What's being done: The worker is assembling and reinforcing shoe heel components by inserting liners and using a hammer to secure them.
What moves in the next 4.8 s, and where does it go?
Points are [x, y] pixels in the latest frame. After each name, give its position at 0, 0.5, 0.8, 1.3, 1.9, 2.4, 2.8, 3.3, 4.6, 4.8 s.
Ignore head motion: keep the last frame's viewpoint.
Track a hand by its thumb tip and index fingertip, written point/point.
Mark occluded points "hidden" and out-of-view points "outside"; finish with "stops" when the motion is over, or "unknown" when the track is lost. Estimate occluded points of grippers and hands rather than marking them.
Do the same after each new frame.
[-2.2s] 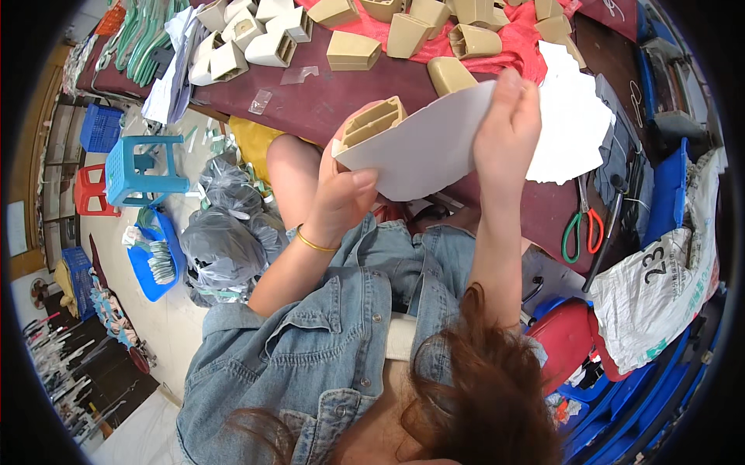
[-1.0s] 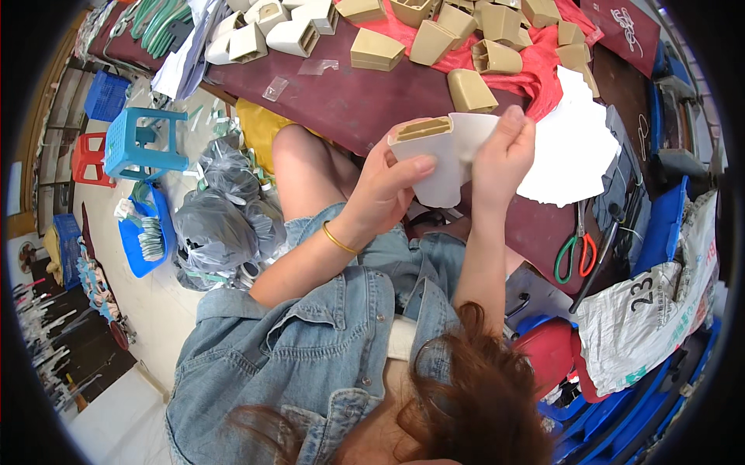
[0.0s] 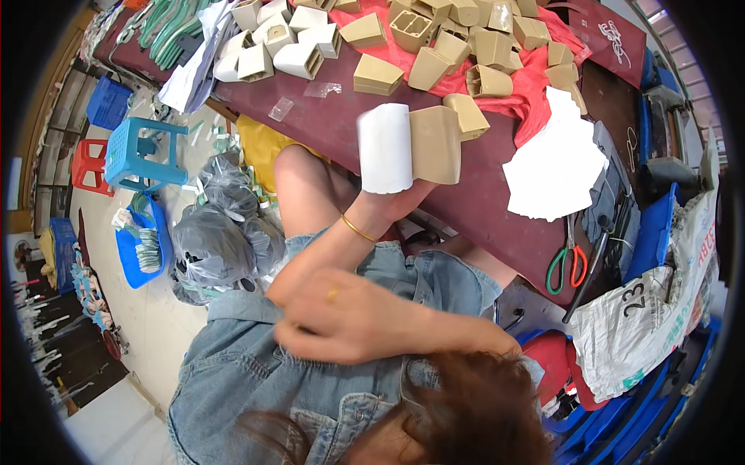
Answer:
tan plastic heel block: [434, 145] [436, 191] [448, 189] [465, 216] [488, 244] [507, 219] [535, 210] [439, 185] [446, 102] [439, 103]
white heel cover sheet: [385, 148] [400, 189] [409, 189] [429, 209] [451, 215] [466, 186] [501, 181] [393, 178] [384, 107] [382, 103]
left hand: [393, 128]/[429, 117] [427, 167]/[454, 157] [433, 166]/[460, 157] [468, 191]/[491, 187] [479, 196]/[511, 218] [499, 179]/[530, 201] [527, 172]/[553, 183] [407, 148]/[452, 154] [417, 75]/[459, 71] [421, 67]/[461, 73]
right hand: [305, 335]/[288, 335] [454, 181]/[454, 164] [469, 186]/[473, 170] [487, 218]/[494, 206] [572, 296]/[574, 300] [558, 299]/[563, 292] [527, 314]/[514, 319] unknown

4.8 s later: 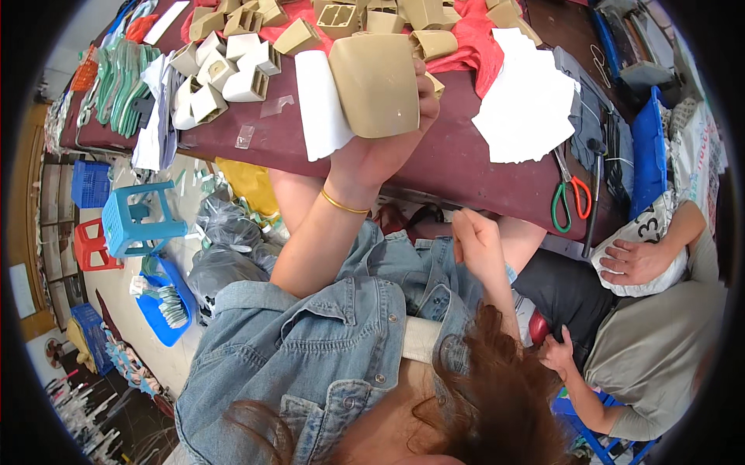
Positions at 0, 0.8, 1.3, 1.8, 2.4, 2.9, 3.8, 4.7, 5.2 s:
tan plastic heel block: [376, 85] [530, 208] [592, 197] [516, 163] [380, 102] [357, 152] [364, 139] [390, 167] [462, 159]
white heel cover sheet: [321, 105] [498, 219] [530, 243] [507, 248] [447, 167] [411, 174] [385, 153] [410, 188] [485, 166]
left hand: [347, 57]/[388, 48] [499, 210]/[563, 177] [548, 216]/[623, 186] [490, 243]/[538, 132] [384, 154]/[393, 82] [341, 199]/[372, 116] [299, 147]/[340, 107] [381, 197]/[401, 131] [393, 100]/[467, 125]
right hand: [459, 213]/[457, 235] [553, 215]/[554, 214] [562, 224]/[555, 235] [588, 226]/[470, 181] [529, 190]/[539, 180] [510, 88]/[486, 103] [425, 74]/[435, 90] [416, 95]/[432, 128] [495, 159]/[497, 168]

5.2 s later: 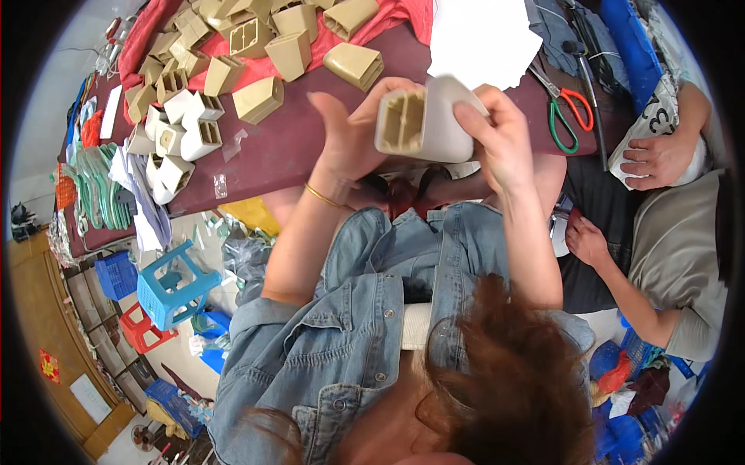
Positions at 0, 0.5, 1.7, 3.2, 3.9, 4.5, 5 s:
tan plastic heel block: [419, 123] [425, 122] [418, 119] [420, 126] [465, 161] [480, 174] [490, 205]
white heel cover sheet: [447, 121] [428, 111] [418, 117] [420, 126] [465, 161] [480, 174] [491, 229]
left hand: [312, 101]/[410, 84] [413, 140]/[406, 121] [429, 129]/[421, 105] [398, 116]/[389, 120] [465, 185]/[444, 128] [489, 192]/[465, 142] [489, 195]/[485, 165]
right hand: [456, 108]/[464, 116] [432, 137]/[442, 131] [439, 114]/[454, 108] [418, 139]/[420, 105] [488, 184]/[469, 117] [504, 168]/[474, 139] [471, 277]/[494, 177]

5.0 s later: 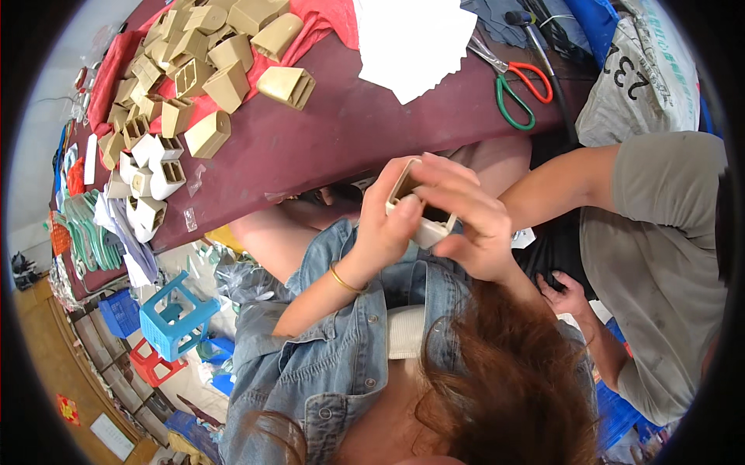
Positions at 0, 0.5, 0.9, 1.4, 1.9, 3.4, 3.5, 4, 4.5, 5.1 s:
tan plastic heel block: [421, 207] [409, 237] [409, 196] [401, 186] [361, 112] [376, 134] [376, 136] [377, 127] [388, 127] [341, 140]
white heel cover sheet: [426, 232] [407, 260] [436, 202] [412, 185] [360, 107] [379, 137] [379, 140] [378, 129] [384, 130] [334, 149]
left hand: [415, 198]/[417, 164] [367, 204]/[418, 183] [365, 172]/[408, 151] [405, 184]/[378, 130] [350, 116]/[351, 94] [378, 125]/[354, 84] [379, 125]/[349, 82] [362, 115]/[335, 80] [326, 114]/[333, 85] [359, 156]/[318, 119]
right hand: [413, 285]/[418, 177] [397, 269]/[395, 194] [413, 222]/[424, 152] [423, 209]/[409, 153] [368, 118]/[373, 89] [366, 111]/[370, 107] [361, 113]/[367, 110] [374, 162]/[358, 111] [380, 140]/[391, 96] [441, 94]/[445, 84]

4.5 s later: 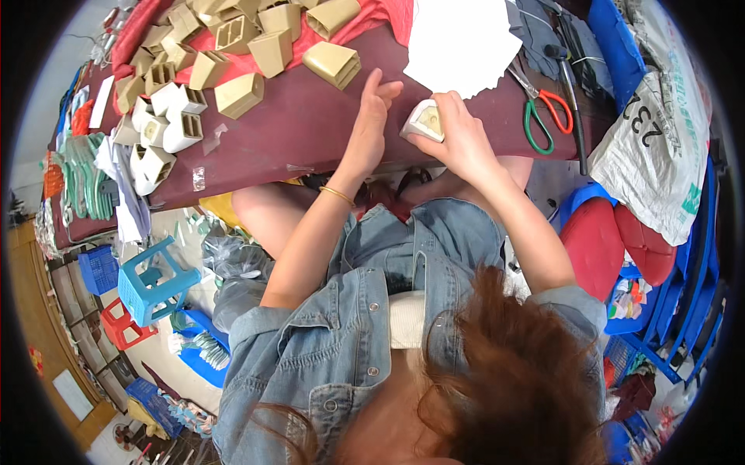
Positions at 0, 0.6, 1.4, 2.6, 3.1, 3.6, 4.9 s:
tan plastic heel block: [425, 122] [380, 125] [381, 117] [338, 117] [336, 121] [336, 123] [180, 165]
white heel cover sheet: [420, 124] [371, 131] [371, 126] [330, 129] [329, 136] [329, 134] [180, 165]
red and green scissors: [539, 106] [539, 106] [536, 98] [537, 121] stops
hammer with black grip: [572, 102] [572, 102] [572, 102] [381, 88] [362, 127] [392, 130] [594, 115]
left hand: [372, 96]/[379, 71] [392, 143]/[361, 99] [388, 138]/[356, 103] [355, 137]/[312, 109] [354, 141]/[314, 114] [348, 144]/[314, 117] outside
right hand: [414, 133]/[434, 94] [479, 103]/[482, 94] [537, 121]/[546, 111] [387, 100]/[390, 93] [368, 139]/[361, 123] [399, 151]/[395, 128] [691, 119]/[675, 76]

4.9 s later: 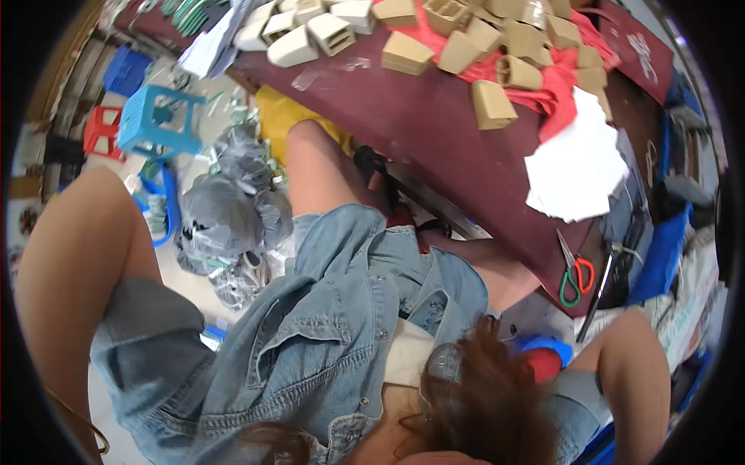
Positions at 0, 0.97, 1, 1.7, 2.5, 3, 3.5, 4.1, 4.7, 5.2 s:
white heel cover sheet: hidden hidden hidden hidden hidden hidden hidden [553, 109] [556, 117] [434, 114]
left hand: [65, 364]/[65, 354] [147, 441]/outside [149, 444]/outside [407, 243]/[411, 241] [402, 253]/[405, 236] outside [112, 421]/outside [220, 378]/[286, 402] [440, 207]/[444, 205] [411, 189]/[429, 189]
right hand: [674, 338]/[686, 299] outside outside [381, 262]/[380, 253] [396, 260]/[393, 256] [395, 255]/[394, 253] [395, 248]/[393, 250] [403, 251]/[402, 243] [498, 182]/[500, 180] [422, 247]/[424, 227]

